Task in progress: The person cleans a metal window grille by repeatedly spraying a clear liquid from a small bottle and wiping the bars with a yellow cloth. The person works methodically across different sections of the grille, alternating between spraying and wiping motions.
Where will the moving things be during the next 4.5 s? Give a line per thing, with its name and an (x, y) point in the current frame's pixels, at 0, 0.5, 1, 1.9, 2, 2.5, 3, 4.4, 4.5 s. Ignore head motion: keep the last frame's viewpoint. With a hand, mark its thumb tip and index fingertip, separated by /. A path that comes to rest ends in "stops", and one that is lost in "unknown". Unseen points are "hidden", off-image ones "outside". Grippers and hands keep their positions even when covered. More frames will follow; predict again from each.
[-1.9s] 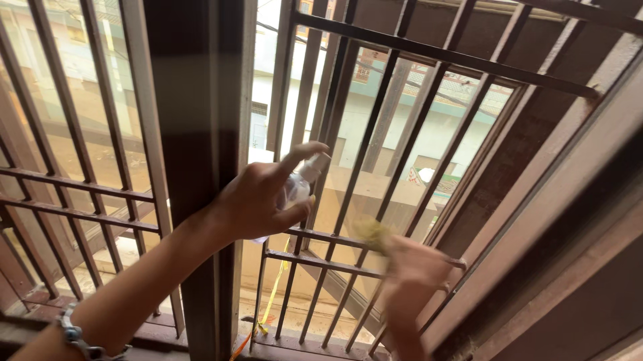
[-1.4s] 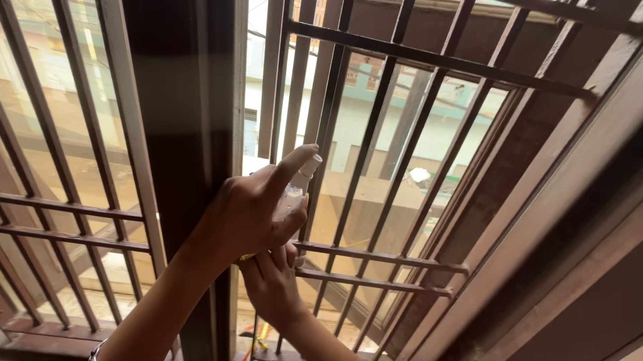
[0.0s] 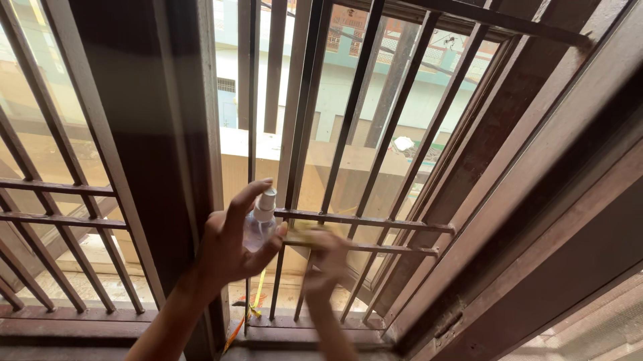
small clear spray bottle: (259, 227) (258, 218) (254, 216) (258, 218) (257, 217) (262, 225) (262, 225) (336, 234) (333, 245)
yellow cloth: (306, 236) (408, 243) (292, 220) (336, 250) (328, 233) (315, 227) (323, 229) (362, 236) (367, 253)
left hand: (284, 224)/(267, 180) (277, 216)/(268, 176) (277, 219)/(267, 178) (276, 222)/(268, 181) (277, 221)/(269, 182) (281, 226)/(272, 183) (281, 226)/(270, 184) (344, 238)/(349, 202) (347, 237)/(345, 199)
right hand: (311, 244)/(312, 229) (404, 238)/(415, 236) (278, 238)/(279, 227) (317, 258)/(319, 245) (316, 251)/(321, 234) (299, 241)/(308, 233) (307, 237)/(314, 233) (347, 245)/(356, 232) (348, 250)/(363, 237)

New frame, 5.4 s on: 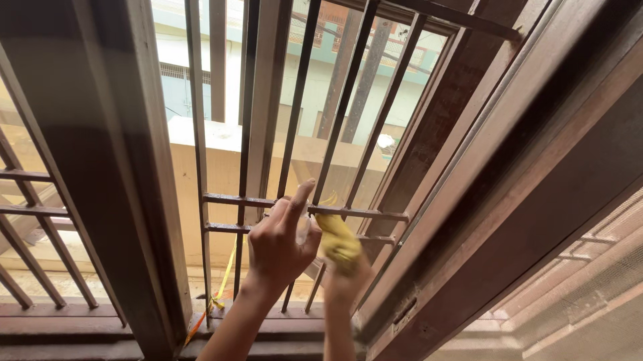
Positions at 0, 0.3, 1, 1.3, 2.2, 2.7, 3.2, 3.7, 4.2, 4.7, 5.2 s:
small clear spray bottle: (302, 229) (306, 228) (308, 228) (308, 228) (309, 229) (311, 228) (305, 227) (203, 219) (163, 242) (146, 245) (147, 242)
yellow cloth: (339, 242) (339, 225) (388, 257) (374, 233) (405, 240) (378, 238) (371, 239) (246, 219) (262, 234) (278, 235) (208, 206)
left hand: (310, 219)/(307, 178) (311, 219)/(308, 180) (310, 219)/(309, 181) (311, 217)/(308, 182) (309, 217)/(308, 183) (313, 221)/(319, 181) (307, 222)/(319, 179) (228, 210)/(239, 171) (195, 244)/(195, 231) (187, 244)/(179, 230) (183, 242)/(160, 227)
right hand: (337, 245)/(345, 232) (343, 222)/(347, 220) (373, 253)/(379, 241) (363, 233)/(365, 229) (394, 237)/(397, 219) (379, 233)/(384, 237) (366, 253)/(363, 235) (220, 242)/(220, 237) (252, 237)/(253, 231) (288, 240)/(288, 228) (175, 228)/(193, 212)

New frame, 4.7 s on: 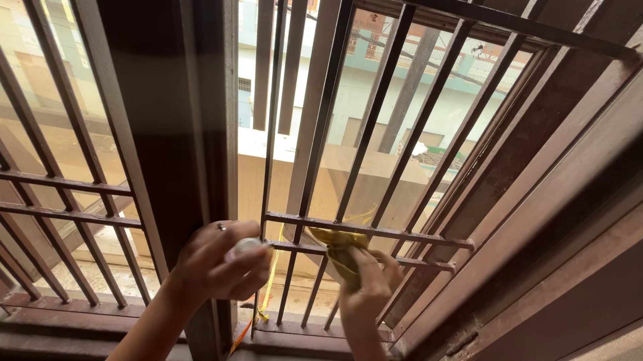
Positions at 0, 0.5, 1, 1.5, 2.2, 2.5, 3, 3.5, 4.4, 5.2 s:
small clear spray bottle: (241, 254) (245, 251) (250, 248) (246, 252) (228, 195) (253, 158) (268, 104) (277, 109) (309, 120) (341, 133)
yellow cloth: (342, 251) (281, 218) (289, 219) (286, 53) outside (272, 120) outside (270, 197) (312, 176) (389, 117)
left hand: (272, 255)/(274, 242) (269, 253)/(263, 239) (272, 253)/(276, 243) (269, 247)/(268, 234) (251, 187)/(197, 125) (282, 152)/(249, 83) (303, 94)/(280, 25) (306, 100)/(282, 33) (320, 102)/(335, 55) (354, 131)/(353, 75)
right hand: (350, 256)/(352, 245) (252, 237)/(268, 223) (274, 248)/(272, 243) (280, 117)/(271, 86) (257, 38)/outside (229, 206)/(238, 189) (303, 24)/outside (273, 206)/(295, 168) (310, 191)/(308, 195) (375, 123)/(384, 111)

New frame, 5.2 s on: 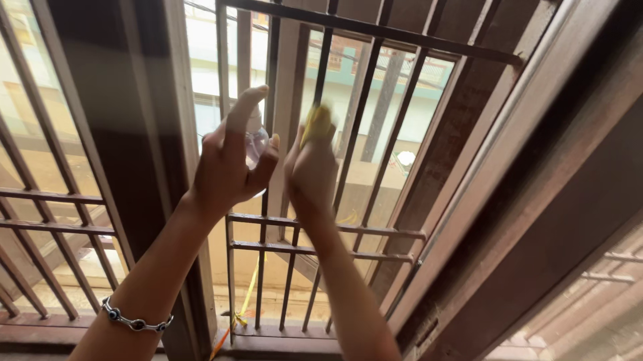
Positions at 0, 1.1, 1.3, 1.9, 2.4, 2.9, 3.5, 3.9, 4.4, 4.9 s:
small clear spray bottle: (256, 143) (299, 170) (299, 173) (300, 171) (347, 176) (348, 180) (280, 120) (239, 73) (224, 67) (229, 65)
yellow cloth: (316, 125) (345, 181) (342, 197) (404, 115) (421, 168) (409, 199) (508, 14) (404, 5) (362, 16) (270, 19)
left hand: (272, 140)/(255, 93) (318, 162)/(306, 120) (316, 165)/(306, 123) (317, 164)/(308, 123) (364, 171)/(372, 129) (366, 182)/(376, 137) (298, 109)/(327, 66) (263, 70)/outside (241, 58)/outside (254, 61)/outside
right hand: (303, 131)/(313, 120) (331, 185)/(333, 191) (328, 204)/(329, 203) (382, 123)/(384, 124) (404, 193)/(394, 206) (398, 198)/(396, 190) (503, 39)/(527, 19) (411, 23)/(411, 13) (382, 12)/(381, 1) outside

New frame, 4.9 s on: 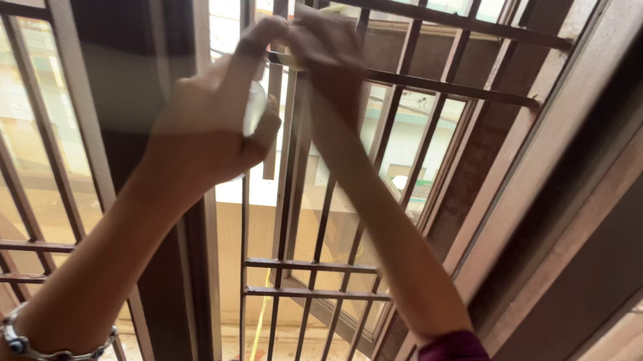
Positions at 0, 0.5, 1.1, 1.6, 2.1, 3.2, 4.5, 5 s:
small clear spray bottle: (255, 105) (245, 114) (239, 106) (257, 111) (245, 96) (260, 118) (366, 249) (323, 357)
yellow cloth: (290, 60) (498, 83) (390, 68) (442, 14) (514, 53) (321, 56) (436, 264) (366, 318)
left hand: (278, 101)/(266, 26) (259, 107)/(269, 33) (250, 100)/(253, 24) (259, 105)/(270, 30) (256, 88)/(256, 7) (270, 117)/(292, 38) (380, 255)/(379, 211) (354, 348)/(362, 324)
right hand: (298, 34)/(282, 27) (523, 89)/(509, 78) (416, 53)/(400, 62) (426, 33)/(417, 28) (501, 56)/(488, 50) (340, 64)/(347, 58) (445, 291)/(444, 272) (372, 316)/(363, 291)

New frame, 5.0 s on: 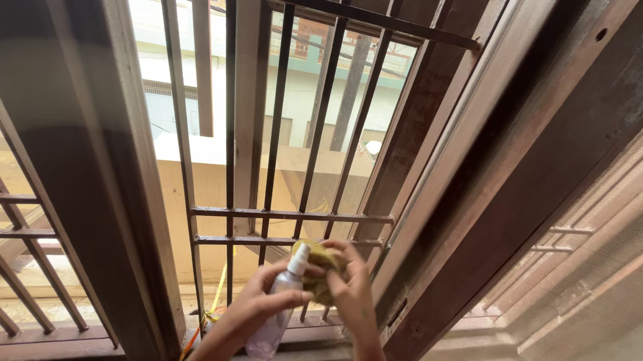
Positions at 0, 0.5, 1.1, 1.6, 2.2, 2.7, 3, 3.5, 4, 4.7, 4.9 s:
small clear spray bottle: (278, 306) (286, 289) (381, 287) (301, 239) (153, 98) (195, 129) (200, 130) (197, 137) (197, 139) (198, 142) (178, 132)
yellow cloth: (321, 269) (283, 251) (401, 216) (182, 173) (140, 194) (142, 172) (158, 225) (160, 256) (127, 168) (175, 356) (143, 276)
left hand: (307, 296)/(317, 274) (272, 279)/(276, 261) (390, 255)/(396, 234) (179, 190)/(176, 172) (146, 236)/(140, 213) (125, 215)/(119, 192) (155, 253)/(148, 229) (148, 307)/(143, 281) (107, 218)/(93, 234) outside (124, 304)/(134, 281)
right hand: (328, 267)/(320, 244) (281, 301)/(281, 272) (390, 284)/(384, 254) (311, 224)/(296, 208) (131, 108)/(137, 43) (166, 130)/(170, 72) (174, 136)/(175, 74) (176, 142)/(174, 79) (173, 138)/(175, 82) (173, 140)/(175, 90) (157, 129)/(163, 67)

